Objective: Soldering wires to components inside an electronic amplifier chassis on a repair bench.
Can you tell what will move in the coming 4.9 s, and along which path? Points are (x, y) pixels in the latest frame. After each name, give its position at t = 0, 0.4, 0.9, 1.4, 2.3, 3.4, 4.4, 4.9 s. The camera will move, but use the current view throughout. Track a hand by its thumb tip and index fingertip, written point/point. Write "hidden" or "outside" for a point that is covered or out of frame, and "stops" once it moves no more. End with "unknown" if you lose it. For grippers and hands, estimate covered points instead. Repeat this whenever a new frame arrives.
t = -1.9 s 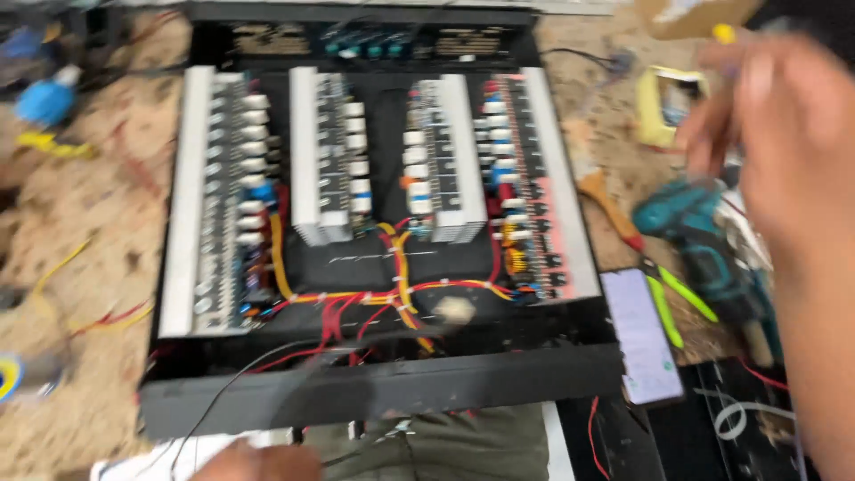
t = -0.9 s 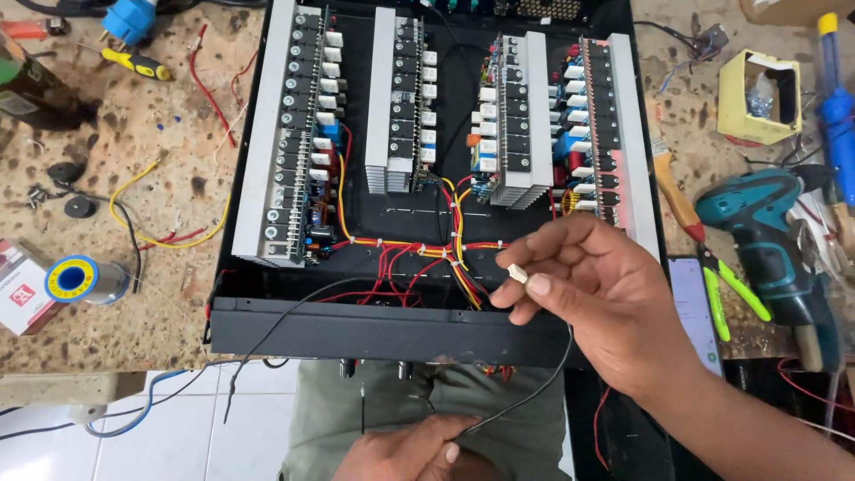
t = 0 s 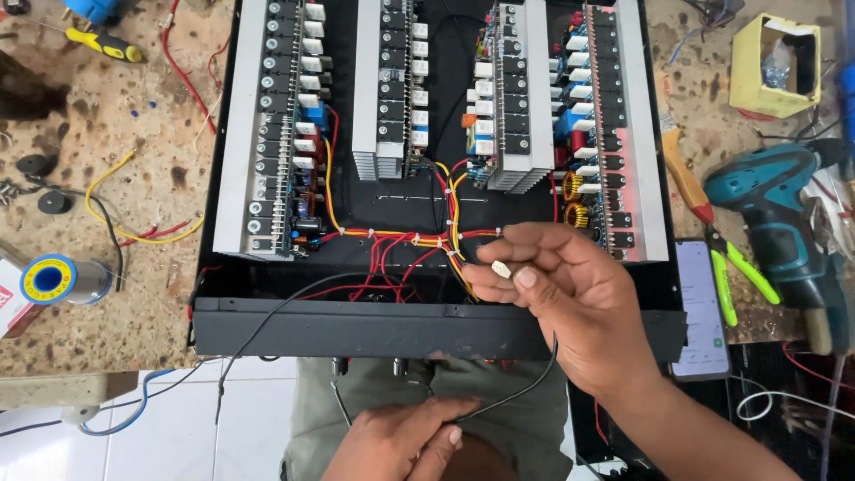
black cable with white connector: (532, 385) (516, 387) (483, 328) (482, 332) (450, 373) (466, 345) hidden hidden
left hand: (455, 433)/(474, 403) (460, 404)/(472, 376) (469, 388)/(467, 368) (482, 336)/(479, 333) (504, 361)/(500, 340) (471, 337)/(474, 332) (388, 339)/(394, 310) (392, 343)/(397, 309)
right hand: (521, 274)/(506, 241) (517, 285)/(512, 246) (506, 322)/(509, 292) (497, 328)/(499, 322) (466, 354)/(450, 340) (468, 345)/(466, 333) unknown

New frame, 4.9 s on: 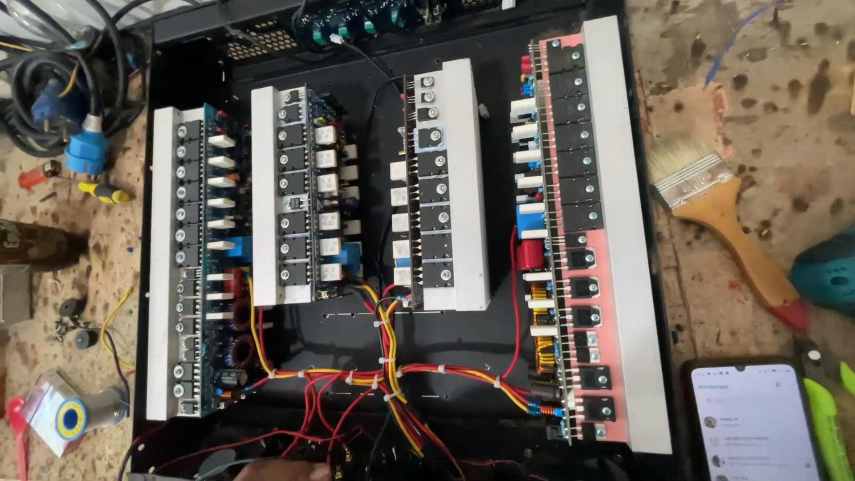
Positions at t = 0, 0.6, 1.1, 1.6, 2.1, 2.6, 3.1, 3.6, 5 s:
left hand: outside/(344, 446) outside outside outside outside/(310, 480) outside/(278, 470) outside/(322, 464) outside outside

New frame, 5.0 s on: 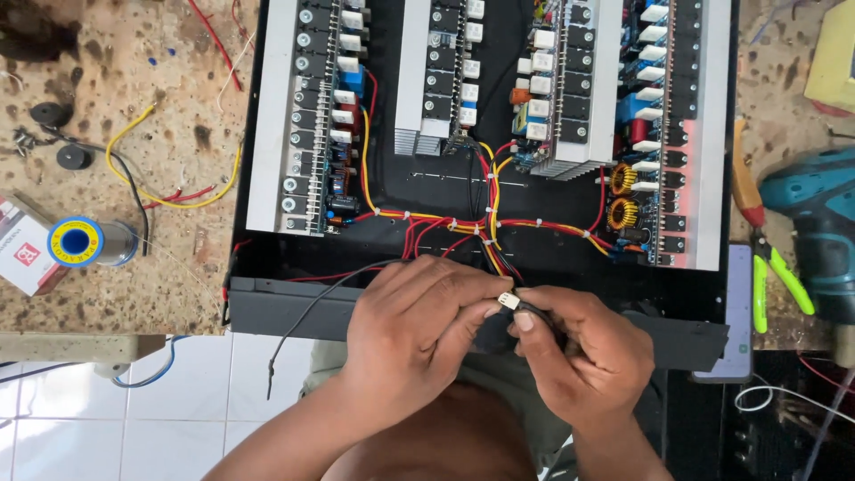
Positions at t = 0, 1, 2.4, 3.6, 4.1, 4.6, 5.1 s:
black cable with white connector: (524, 307) (518, 307) (627, 480) (447, 324) (429, 399) (488, 389) (494, 394)
left hand: (489, 300)/(504, 287) (488, 302)/(500, 290) outside/(582, 466) (366, 288)/(369, 269) (441, 346)/(442, 339) (490, 403)/(486, 396) (486, 398)/(481, 393)
right hand: (524, 314)/(528, 293) (519, 313)/(527, 293) outside (562, 399)/(551, 391) (501, 441)/(479, 413) (513, 394)/(516, 364) (509, 395)/(512, 377)

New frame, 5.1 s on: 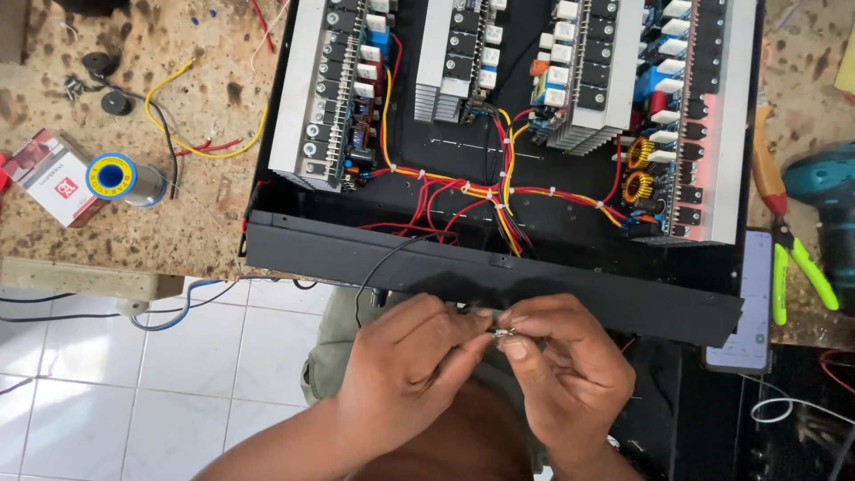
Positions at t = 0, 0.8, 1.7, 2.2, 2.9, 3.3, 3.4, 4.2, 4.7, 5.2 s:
black cable with white connector: (497, 334) (495, 342) (505, 350) (477, 362) (494, 394) (500, 384) (501, 383) (511, 366) (493, 369) (490, 368)
green-handled wire cutters: (791, 267) (791, 267) (791, 267) (791, 267) (791, 267) (786, 267) (785, 267) (813, 442) (534, 411) (515, 396)
left hand: (488, 334)/(483, 328) (497, 361)/(479, 373) (498, 352)/(497, 346) (502, 360)/(505, 364) (488, 376)/(487, 384) unknown
right hand: (512, 340)/(516, 323) (510, 346)/(521, 331) (518, 356)/(522, 342) (520, 367)/(514, 326) (719, 400)/(682, 376) (826, 288)/(813, 254) (824, 278)/(809, 250) (841, 426)/(845, 410) (522, 418)/(520, 354) (515, 403)/(513, 338)

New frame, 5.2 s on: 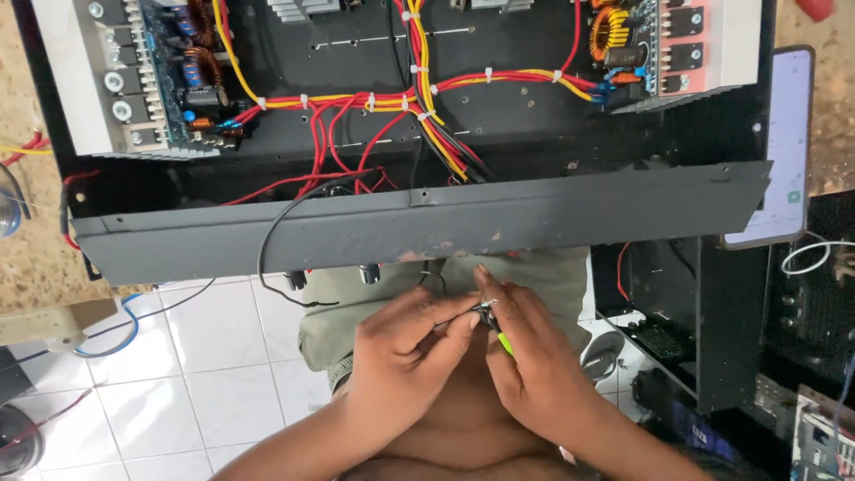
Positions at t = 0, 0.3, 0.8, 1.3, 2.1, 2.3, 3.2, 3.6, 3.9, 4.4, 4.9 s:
black cable with white connector: (452, 318) (460, 311) (445, 294) (444, 282) (451, 297) (452, 300) (467, 323) (468, 329) (470, 333) (412, 274) (412, 293)
green-handled wire cutters: (498, 331) (497, 328) (482, 315) (491, 311) (498, 320) (498, 322) (511, 341) (512, 338) (511, 348) stops
left hand: (468, 315)/(479, 299) (467, 312)/(478, 294) (449, 297)/(456, 293) (441, 290)/(456, 297) (452, 301)/(461, 308) (453, 305)/(463, 308) (461, 329)/(469, 313) (462, 332)/(474, 330) (463, 335)/(466, 348) (477, 341)/(480, 374) (481, 350)/(454, 387)
right hand: (499, 340)/(481, 271) (495, 331)/(475, 269) (463, 314)/(452, 308) (475, 315)/(468, 292) (493, 312)/(482, 268) (492, 311)/(481, 268) (499, 324)/(492, 285) (506, 322)/(493, 289) (508, 329)/(488, 298) (494, 344)/(485, 302) (482, 348)/(482, 301)

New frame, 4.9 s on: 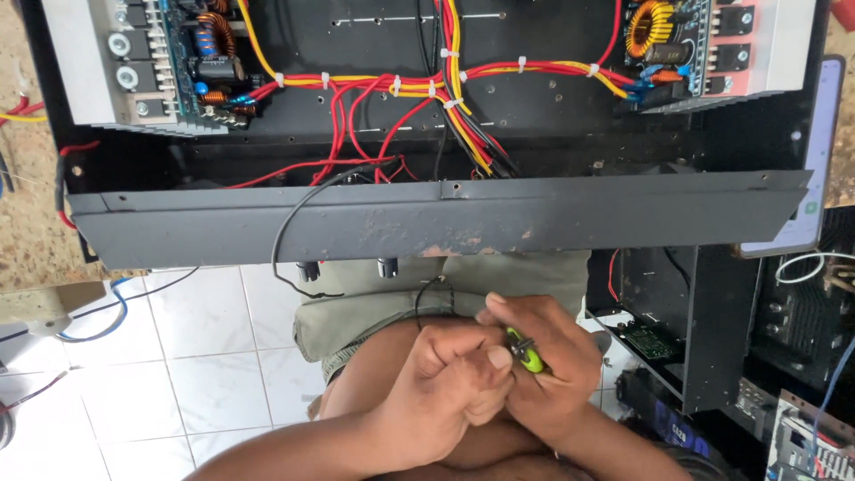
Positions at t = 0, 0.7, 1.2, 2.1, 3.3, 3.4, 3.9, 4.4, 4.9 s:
black cable with white connector: (427, 291) (408, 293) (395, 293) (413, 288) (457, 336) (456, 334) (482, 313) (463, 326) (483, 336)
green-handled wire cutters: (525, 353) (551, 329) (517, 353) (518, 358) (558, 332) (558, 312) (570, 329) (566, 347) (579, 340)
left hand: (500, 353)/(468, 390) (472, 355)/(469, 395) (480, 352)/(483, 384) (485, 359)/(451, 395) (486, 332)/(487, 348) (481, 327)/(485, 346) (465, 311)/(481, 343) (476, 327)/(486, 336) (486, 336)/(498, 321)
right hand: (497, 350)/(496, 302) (518, 334)/(507, 307) (516, 339)/(480, 296) (494, 336)/(486, 299) (520, 313)/(516, 322) (528, 306)/(515, 339) (527, 322)/(519, 298) (512, 331)/(517, 324) (523, 335)/(525, 318)

